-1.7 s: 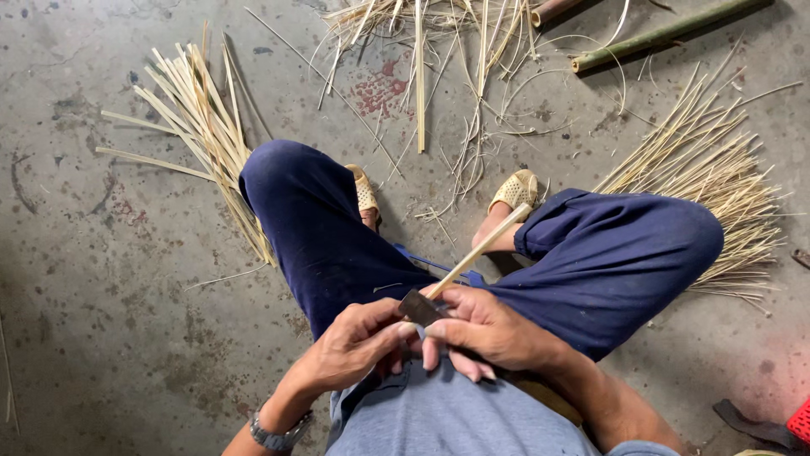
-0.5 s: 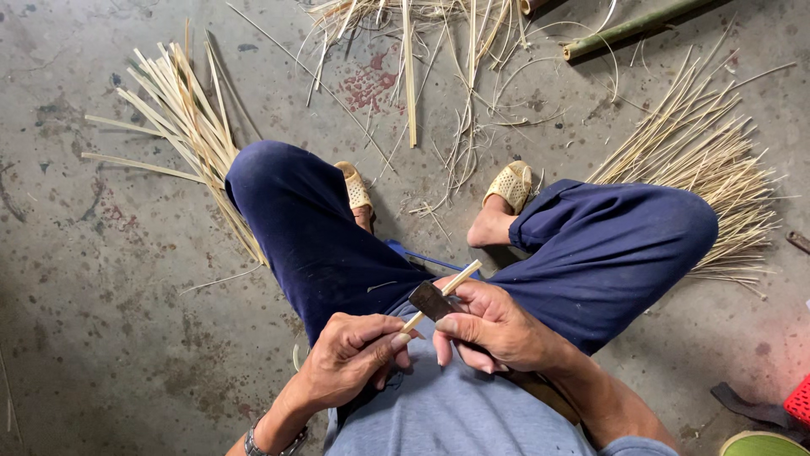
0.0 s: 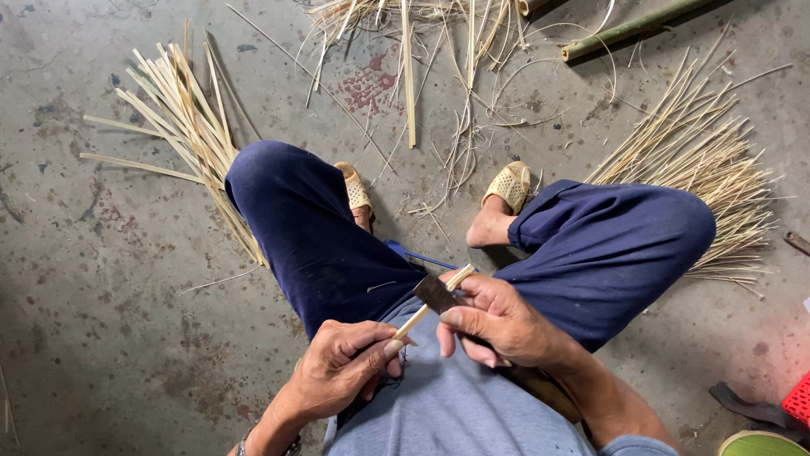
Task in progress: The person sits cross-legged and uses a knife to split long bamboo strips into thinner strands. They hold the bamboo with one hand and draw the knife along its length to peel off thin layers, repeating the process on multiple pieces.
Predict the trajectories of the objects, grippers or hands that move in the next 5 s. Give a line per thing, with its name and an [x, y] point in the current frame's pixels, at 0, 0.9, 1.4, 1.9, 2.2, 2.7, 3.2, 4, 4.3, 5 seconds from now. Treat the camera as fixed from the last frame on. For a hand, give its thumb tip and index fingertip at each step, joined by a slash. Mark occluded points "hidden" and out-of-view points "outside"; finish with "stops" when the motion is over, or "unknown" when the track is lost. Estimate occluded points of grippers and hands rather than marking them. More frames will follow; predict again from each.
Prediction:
knife with dark blade and wooden handle: [500, 351] [533, 281] [547, 307] [509, 329] [502, 338] [489, 351] [490, 357] [492, 357] [492, 357] [485, 349]
long thin bamboo strip: [386, 345] [321, 242] [406, 178] [526, 213] [527, 164] [522, 212] [529, 211] [509, 236] [501, 236] [553, 184]
left hand: [396, 344]/[411, 349] [422, 301]/[419, 269] [440, 241]/[451, 235] [427, 286]/[443, 285] [425, 291]/[438, 295] [418, 312]/[420, 328] [415, 320]/[426, 332] [389, 351]/[406, 343] [380, 362]/[400, 351] [413, 314]/[418, 325]
right hand: [453, 311]/[430, 293] [496, 238]/[493, 214] [538, 240]/[505, 249] [473, 281]/[455, 264] [465, 298]/[440, 266] [439, 320]/[415, 289] [435, 332]/[412, 295] [447, 327]/[421, 309] [445, 328]/[421, 309] [435, 326]/[416, 307]

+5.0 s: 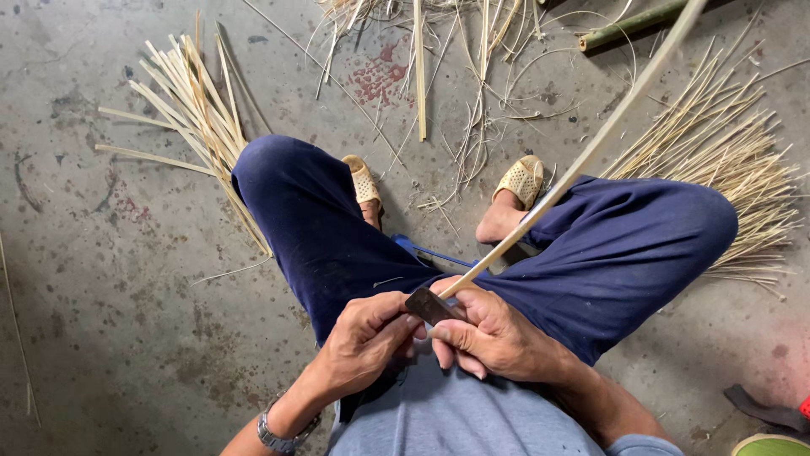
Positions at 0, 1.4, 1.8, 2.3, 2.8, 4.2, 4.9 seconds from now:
long thin bamboo strip: [563, 184] [561, 178] [535, 193] [538, 211] [539, 202] [528, 184] [508, 234]
left hand: [418, 315]/[423, 327] [412, 324]/[413, 344] [404, 340]/[420, 338] [388, 358]/[403, 355] [405, 326]/[417, 329] [412, 331]/[419, 328] [393, 355]/[403, 346]
right hand: [440, 328]/[421, 308] [434, 332]/[409, 312] [437, 332]/[412, 309] [455, 314]/[433, 293] [433, 334]/[407, 314] [434, 339]/[420, 310] [440, 336]/[422, 314]

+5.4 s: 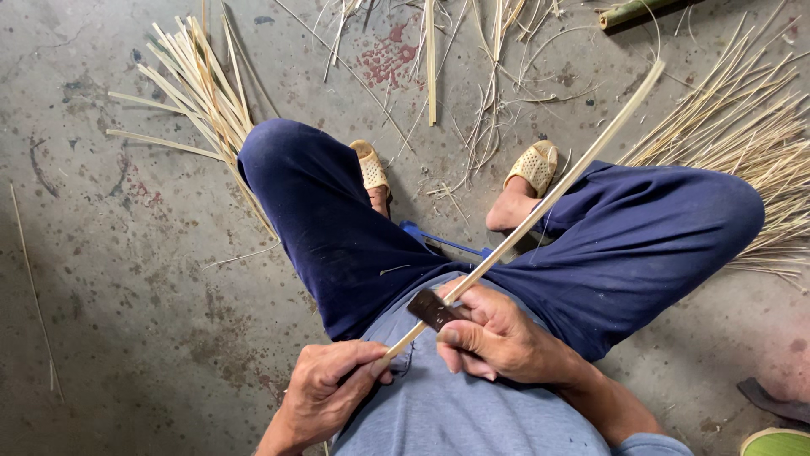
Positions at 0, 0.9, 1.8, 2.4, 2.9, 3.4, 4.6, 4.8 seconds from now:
knife with dark blade and wooden handle: [491, 355] [487, 352] [490, 352] [488, 349] [494, 337] [560, 320] [507, 339] [513, 334]
long thin bamboo strip: [509, 243] [497, 247] [456, 291] [432, 312] [410, 326] [368, 339] [435, 280] [437, 283]
left hand: [382, 365]/[389, 356] [391, 338]/[408, 331] [390, 362]/[397, 355] [372, 374]/[379, 371] [349, 388]/[357, 380] [313, 374]/[318, 376] [426, 289]/[439, 281] [422, 296]/[435, 294]
right hand: [449, 329]/[428, 308] [443, 327]/[420, 305] [447, 327]/[423, 302] [450, 322]/[425, 300] [463, 308]/[442, 289] [546, 250]/[533, 236] [461, 302]/[436, 271] [460, 296]/[436, 265]

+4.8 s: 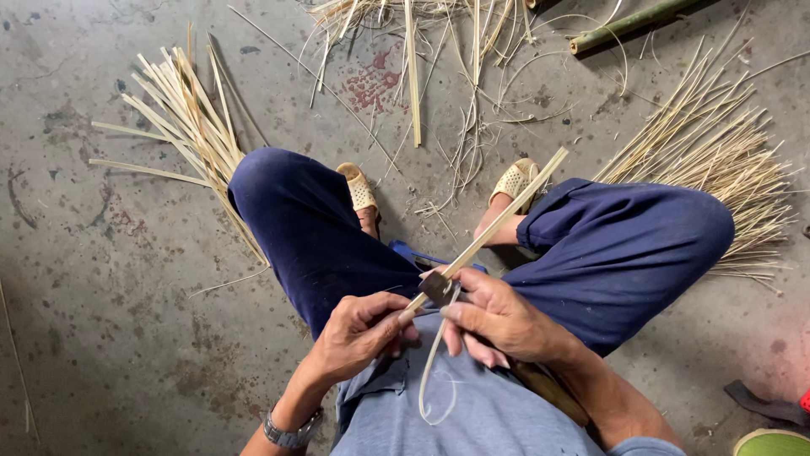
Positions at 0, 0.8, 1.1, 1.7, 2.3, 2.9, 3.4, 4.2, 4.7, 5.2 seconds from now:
knife with dark blade and wooden handle: [500, 346] [487, 357] [488, 356] [497, 340] [482, 355] [496, 350] [493, 348] [560, 281] [587, 288] [576, 313]
long thin bamboo strip: [424, 298] [432, 298] [431, 298] [424, 308] [432, 300] [423, 310] [410, 323] [379, 324] [450, 159] [496, 118]
left hand: [410, 311]/[423, 309] [407, 326]/[415, 324] [406, 323]/[412, 324] [399, 336]/[405, 329] [411, 328]/[420, 323] [398, 338]/[410, 327] [396, 343]/[403, 332] [369, 333]/[376, 323] [517, 272]/[509, 221] [478, 231]/[488, 214]
right hand: [447, 310]/[423, 280] [437, 325]/[422, 308] [441, 327]/[423, 297] [450, 302]/[429, 285] [433, 331]/[414, 299] [443, 323]/[422, 301] [444, 317]/[420, 298] [529, 225]/[522, 212] [574, 231]/[580, 210] [570, 243]/[541, 219]

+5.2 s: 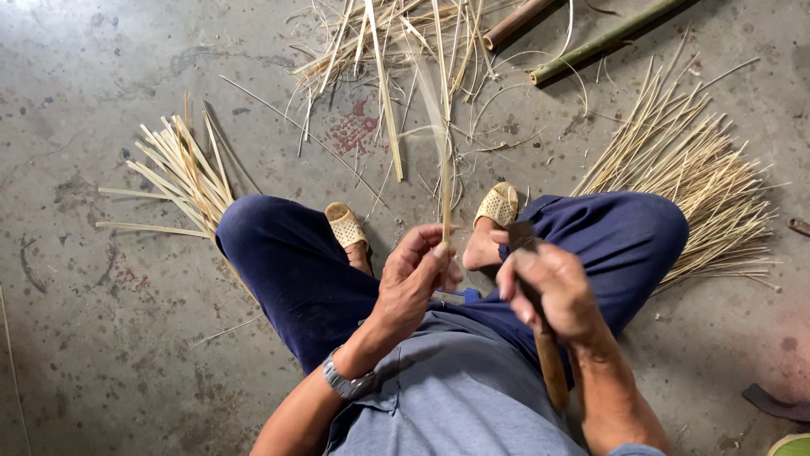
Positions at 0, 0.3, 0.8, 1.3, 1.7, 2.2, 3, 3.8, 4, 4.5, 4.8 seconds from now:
knife with dark blade and wooden handle: [538, 317] [505, 326] [480, 345] [473, 347] [469, 352] [467, 351] [474, 345] [473, 344] stops
long thin bamboo strip: [444, 146] [521, 202] [472, 165] [486, 203] [470, 219] [462, 230] [476, 226] [468, 221] [466, 225] [459, 218] [454, 223]
left hand: [441, 249]/[451, 233] [431, 275]/[444, 276] [412, 296]/[427, 287] [397, 315]/[407, 315] [388, 324]/[400, 318] [386, 328]/[399, 327] [370, 340]/[384, 336] [378, 339]/[392, 339] [376, 338]/[391, 337] [376, 345]/[391, 346] [372, 351]/[387, 351]
right hand: [521, 251]/[497, 232] [467, 273]/[450, 235] [432, 308]/[411, 270] [428, 311]/[411, 289] [419, 327]/[400, 305] [416, 331]/[398, 308] [428, 315]/[410, 291] [422, 322]/[403, 300] [420, 329]/[401, 300] [416, 327]/[395, 304] [422, 316]/[404, 289]

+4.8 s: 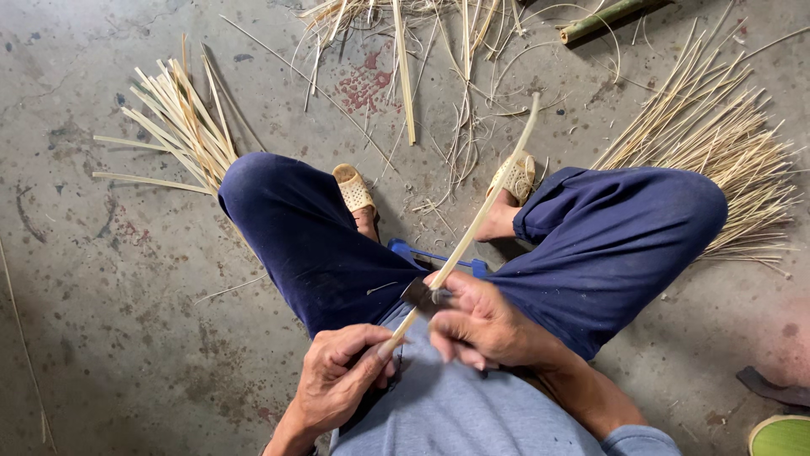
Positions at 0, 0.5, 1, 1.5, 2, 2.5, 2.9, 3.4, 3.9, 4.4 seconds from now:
knife with dark blade and wooden handle: [489, 343] [501, 329] [562, 269] [542, 249] [649, 205] [649, 200] [665, 202] [570, 226] [580, 214] [580, 210]
long thin bamboo strip: [481, 215] [550, 173] [478, 202] [575, 160] [533, 205] [522, 208] [399, 218] [490, 207] [552, 178] [568, 165]
left hand: [387, 345]/[403, 345] [398, 316]/[406, 300] [399, 299]/[412, 301] [403, 311]/[404, 326] [359, 311]/[362, 315] [347, 303]/[349, 299] [323, 266]/[320, 259] [367, 265]/[371, 247] [387, 274]/[385, 264] [385, 267]/[385, 256]
right hand: [443, 312]/[423, 282] [456, 289]/[441, 261] [551, 200]/[535, 188] [524, 194]/[525, 197] [659, 132]/[673, 138] [679, 134]/[675, 139] [704, 131]/[702, 128] [577, 156]/[563, 156] [587, 148]/[579, 143] [597, 138]/[590, 143]

